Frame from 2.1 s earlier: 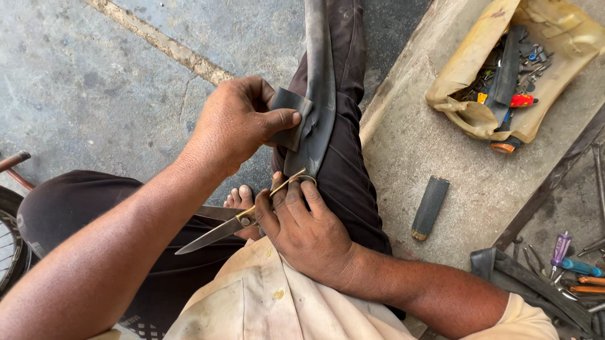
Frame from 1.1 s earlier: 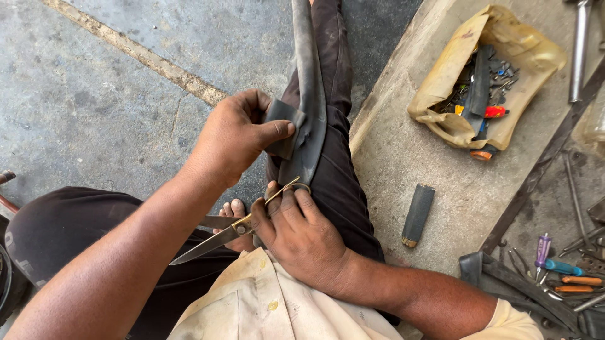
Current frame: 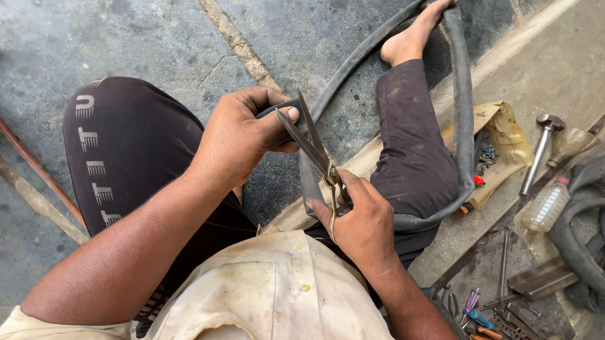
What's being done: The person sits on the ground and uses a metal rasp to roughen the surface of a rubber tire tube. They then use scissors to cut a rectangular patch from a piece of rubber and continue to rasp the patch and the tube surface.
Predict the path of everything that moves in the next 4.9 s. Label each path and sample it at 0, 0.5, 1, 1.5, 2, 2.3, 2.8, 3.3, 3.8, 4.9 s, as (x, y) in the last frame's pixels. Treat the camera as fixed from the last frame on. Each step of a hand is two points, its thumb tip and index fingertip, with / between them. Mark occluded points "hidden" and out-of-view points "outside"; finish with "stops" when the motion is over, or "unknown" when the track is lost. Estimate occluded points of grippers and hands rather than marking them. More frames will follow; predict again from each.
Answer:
small black rubber patch: (282, 115) (282, 116) (279, 116) (287, 121) (293, 117) (289, 115) (289, 115) (287, 119) (293, 124) (301, 149)
brass-handled scissors: (330, 173) (325, 168) (325, 168) (328, 170) (347, 167) (329, 179) (324, 178) (319, 173) (320, 178) (329, 171)
left hand: (294, 111)/(295, 113) (299, 111)/(300, 120) (299, 113)/(299, 121) (295, 114)/(299, 120) (297, 114)/(285, 103) (298, 115)/(293, 102) (299, 112)/(293, 102) (298, 116)/(297, 103) (296, 105)/(299, 106) (311, 129)/(309, 132)
right hand: (309, 206)/(336, 173) (299, 198)/(329, 167) (305, 195)/(328, 170) (316, 188)/(334, 168) (321, 197)/(346, 175) (305, 208)/(334, 178) (298, 206)/(327, 176) (291, 201)/(319, 175) (296, 203)/(319, 184) (312, 184)/(331, 170)

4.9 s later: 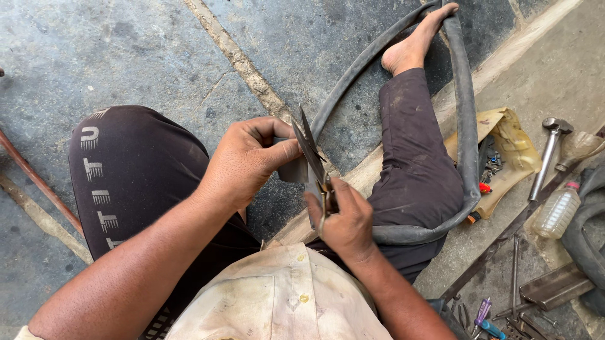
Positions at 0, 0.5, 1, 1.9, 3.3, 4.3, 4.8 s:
small black rubber patch: (292, 164) (289, 161) (302, 150) (281, 134) (290, 161) (289, 137) (285, 128)
brass-handled scissors: (322, 182) (387, 148) (354, 141) (325, 179) (328, 175) (338, 189) (318, 192)
left hand: (301, 144)/(300, 147) (299, 141)/(297, 140) (306, 150)/(307, 150) (297, 131)/(299, 136) (301, 147)/(303, 147) (298, 131)/(283, 115) (295, 127)/(289, 115)
right hand: (307, 196)/(325, 180) (360, 178)/(371, 161) (321, 172)/(336, 148) (299, 210)/(328, 174) (314, 200)/(334, 174) (319, 213)/(339, 193) (298, 218)/(320, 196)

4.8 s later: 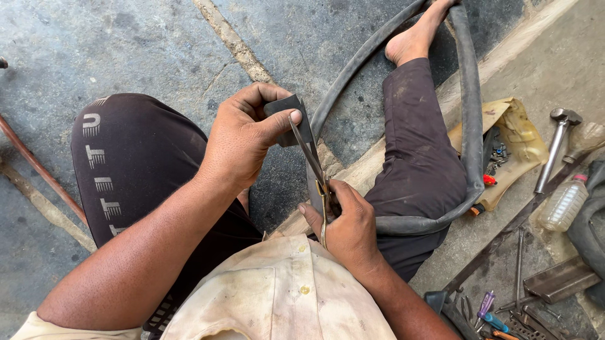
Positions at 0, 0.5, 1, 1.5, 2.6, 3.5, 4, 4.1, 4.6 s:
small black rubber patch: (287, 117) (287, 123) (291, 130) (293, 134) (299, 148) (299, 154) (292, 121) (293, 125) (290, 134)
brass-handled scissors: (320, 183) (318, 180) (318, 180) (322, 182) (323, 178) (364, 175) (330, 181) (329, 178) (326, 169)
left hand: (297, 116)/(292, 104) (297, 120)/(294, 110) (291, 109)/(295, 109) (293, 109)/(295, 110) (302, 127)/(302, 127) (314, 164)/(315, 159) (287, 107)/(269, 108) (294, 113)/(276, 112) (307, 132)/(308, 131)
right hand: (301, 209)/(322, 187) (293, 206)/(315, 187) (297, 206)/(317, 188) (300, 202)/(319, 188) (301, 197)/(322, 181) (371, 183)/(378, 171) (311, 205)/(331, 186) (306, 202)/(330, 182) (299, 191)/(324, 171)

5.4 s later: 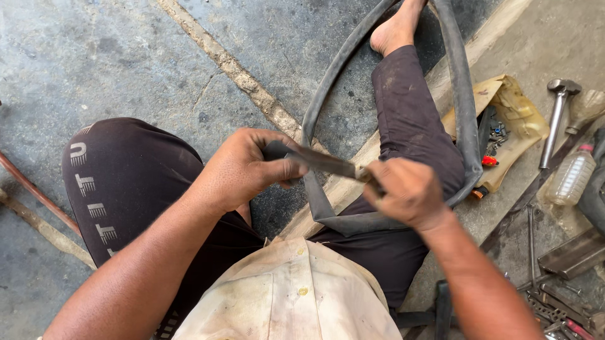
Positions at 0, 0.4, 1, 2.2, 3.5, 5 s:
small black rubber patch: (280, 153) (284, 154) (297, 150) (330, 141) (331, 157) (324, 148)
brass-handled scissors: (355, 171) (573, 186) (550, 188) (575, 183) stops
dark gray rasp block: hidden hidden hidden (374, 168) (354, 192) (356, 179)
left hand: (304, 164)/(306, 160) (297, 146)/(309, 142) (304, 155)/(308, 138) (331, 147)/(336, 139) (333, 167)/(338, 153) (324, 164)/(330, 155)
right hand: (366, 178)/(371, 162) (502, 189)/(533, 201) (510, 182)/(524, 176) (374, 164)/(394, 130) (375, 157)/(394, 122) (374, 149)/(401, 113)

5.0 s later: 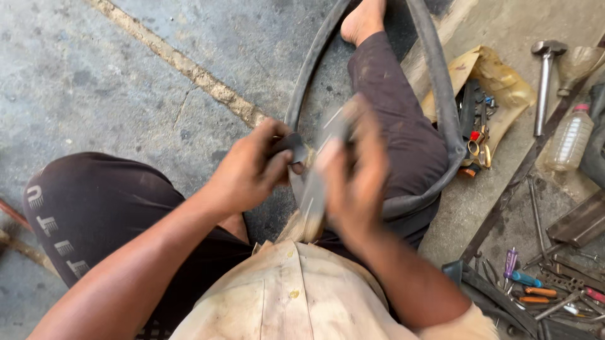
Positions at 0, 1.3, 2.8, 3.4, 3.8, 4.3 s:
small black rubber patch: (288, 147) (293, 161) (299, 145) (303, 157) (305, 159) (312, 169)
dark gray rasp block: (321, 172) (313, 179) (322, 189) (331, 131) (332, 134) (356, 115)
left hand: (291, 163)/(296, 153) (300, 165)/(299, 152) (299, 160)/(304, 151) (304, 169)/(310, 155) (305, 171)/(312, 155) (301, 175)/(308, 163)
right hand: (332, 139)/(354, 99) (319, 148)/(336, 108) (339, 155)/(358, 118) (342, 114)/(363, 83) (344, 124)/(362, 91) (357, 106)/(377, 75)

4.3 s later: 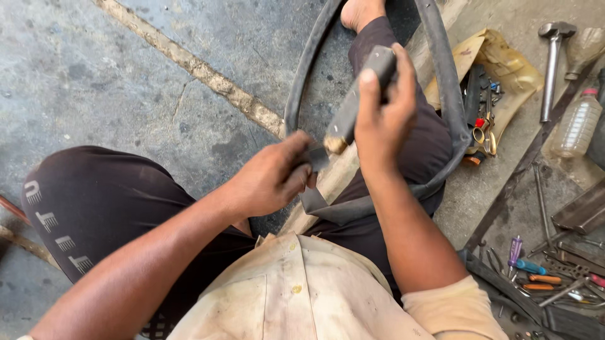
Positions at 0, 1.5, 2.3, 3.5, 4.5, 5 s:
small black rubber patch: (313, 157) (306, 140) (308, 132) (301, 143) (306, 142) (295, 135)
dark gray rasp block: (358, 99) (330, 120) (332, 119) (321, 153) (352, 114) (332, 158)
left hand: (302, 163)/(309, 151) (305, 153)/(309, 142) (307, 149)/(308, 138) (302, 154)/(310, 143) (300, 160)/(305, 147) (295, 158)/(305, 135)
right hand: (359, 89)/(382, 56) (336, 104)/(355, 74) (334, 98)/(356, 66) (324, 131)/(343, 94) (351, 117)/(373, 83) (343, 129)/(366, 86)

